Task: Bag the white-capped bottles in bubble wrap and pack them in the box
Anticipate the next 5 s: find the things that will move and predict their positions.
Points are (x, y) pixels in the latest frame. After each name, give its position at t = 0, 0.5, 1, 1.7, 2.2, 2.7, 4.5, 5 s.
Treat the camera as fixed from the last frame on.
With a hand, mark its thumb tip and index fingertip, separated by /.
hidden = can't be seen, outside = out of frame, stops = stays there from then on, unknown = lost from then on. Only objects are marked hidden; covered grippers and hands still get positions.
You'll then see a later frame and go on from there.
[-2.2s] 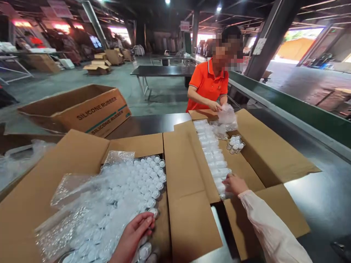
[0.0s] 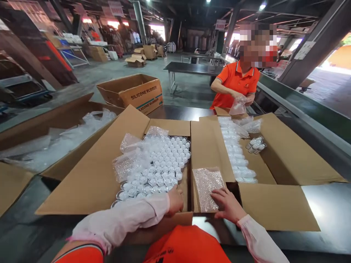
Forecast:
bubble wrap bag: (208, 188) (219, 186) (221, 187) (211, 174) (204, 177) (198, 196) (247, 180) (246, 178)
white-capped bottle: hidden (177, 178) (201, 192) (206, 174) (201, 181) (200, 192) (247, 180) (246, 178)
left hand: (184, 217)/(178, 212) (177, 191)/(180, 179) (193, 203)/(199, 195) (205, 184)/(205, 186) unknown
right hand: (215, 214)/(210, 195) (211, 200)/(212, 203) (212, 185)/(209, 189) (198, 187)/(195, 184) (185, 191)/(181, 188) (205, 192)/(199, 182) (251, 183)/(245, 175) (248, 177)/(251, 170)

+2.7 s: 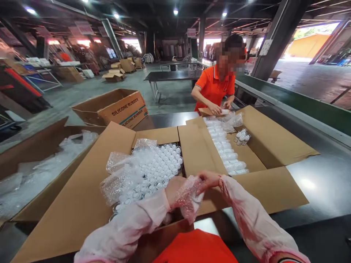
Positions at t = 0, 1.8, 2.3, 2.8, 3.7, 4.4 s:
bubble wrap bag: (189, 197) (237, 171) stops
white-capped bottle: (190, 193) (237, 171) stops
bubble wrap bag: (145, 146) (145, 146) (145, 146) (144, 143) (194, 173) (215, 177)
right hand: (198, 192)/(192, 183) (242, 173)/(236, 166) (239, 168)/(240, 160) (200, 180)/(199, 178) (190, 187)/(195, 179) (201, 178)/(204, 185)

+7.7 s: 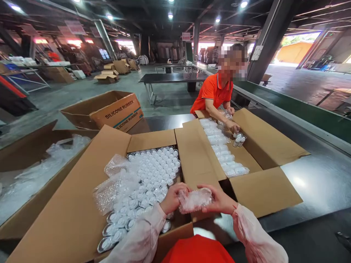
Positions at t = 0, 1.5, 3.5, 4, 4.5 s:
bubble wrap bag: (195, 200) (238, 172) stops
white-capped bottle: (195, 200) (238, 172) stops
bubble wrap bag: (111, 193) (110, 179) (193, 175) (199, 181) (202, 176)
white-capped bottle: hidden hidden (188, 177) (190, 175) (198, 187)
left hand: (191, 196)/(188, 198) (126, 172)/(124, 163) (187, 183)/(190, 176) (194, 180)/(193, 168) (197, 196)/(199, 188)
right hand: (201, 206)/(199, 193) (209, 156)/(207, 151) (194, 186)/(190, 187) (203, 199)/(201, 198) (203, 183)/(200, 181)

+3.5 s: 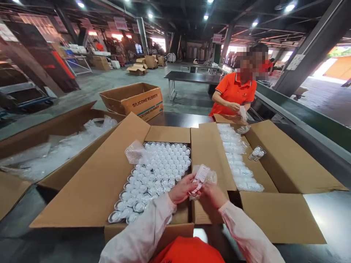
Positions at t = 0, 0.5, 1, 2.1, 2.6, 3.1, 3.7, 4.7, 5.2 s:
bubble wrap bag: (205, 179) (209, 187) (214, 183) (211, 188) (205, 198) (207, 192) (213, 196) (238, 162) (244, 175)
white-capped bottle: (200, 179) (201, 178) (207, 192) (208, 189) (209, 209) (204, 202) (212, 198) (238, 162) (244, 175)
bubble wrap bag: (137, 153) (137, 153) (137, 153) (137, 153) (137, 153) (137, 153) (137, 153) (137, 153) (149, 151)
left hand: (199, 185)/(201, 179) (204, 184)/(205, 172) (204, 201)/(207, 193) unknown
right hand: (202, 189)/(199, 189) (209, 206)/(206, 204) (212, 189)/(209, 187) (198, 212)/(194, 202) (214, 195)/(218, 203) (210, 203)/(210, 199) (220, 195)/(217, 194) (233, 155)/(238, 160) (216, 158)/(214, 154)

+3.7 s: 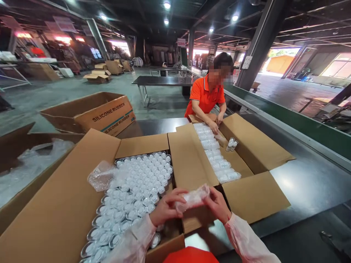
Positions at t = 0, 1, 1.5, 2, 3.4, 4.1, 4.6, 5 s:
bubble wrap bag: (192, 199) (215, 155) (221, 166) (221, 166) (221, 166) (221, 166) (221, 166) hidden
white-capped bottle: (192, 200) (215, 155) (221, 166) (221, 166) (221, 166) (221, 166) (221, 166) hidden
bubble wrap bag: (103, 177) (103, 177) (121, 169) (166, 190) (198, 182) (189, 188) (179, 200) (181, 200)
white-capped bottle: hidden hidden hidden hidden (182, 194) (185, 191) (183, 197) (190, 217)
left hand: (184, 212)/(186, 205) (153, 181)/(153, 182) (122, 165)/(124, 165) (154, 184)/(157, 187) (181, 193)/(186, 202) (189, 197)/(188, 200) unknown
right hand: (201, 194)/(199, 193) (210, 150)/(215, 154) (193, 158)/(192, 153) unknown

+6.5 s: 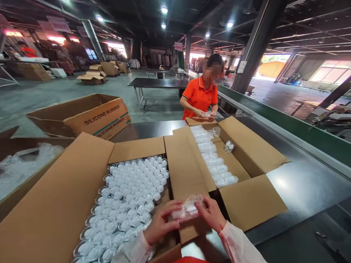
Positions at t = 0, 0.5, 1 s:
bubble wrap bag: (188, 209) (206, 161) (212, 158)
white-capped bottle: (188, 210) (206, 161) (212, 158)
left hand: (180, 220)/(183, 210) (180, 187)/(181, 186) (161, 193)/(161, 200)
right hand: (196, 203)/(194, 202) (209, 167)/(207, 160) (207, 154)/(206, 153)

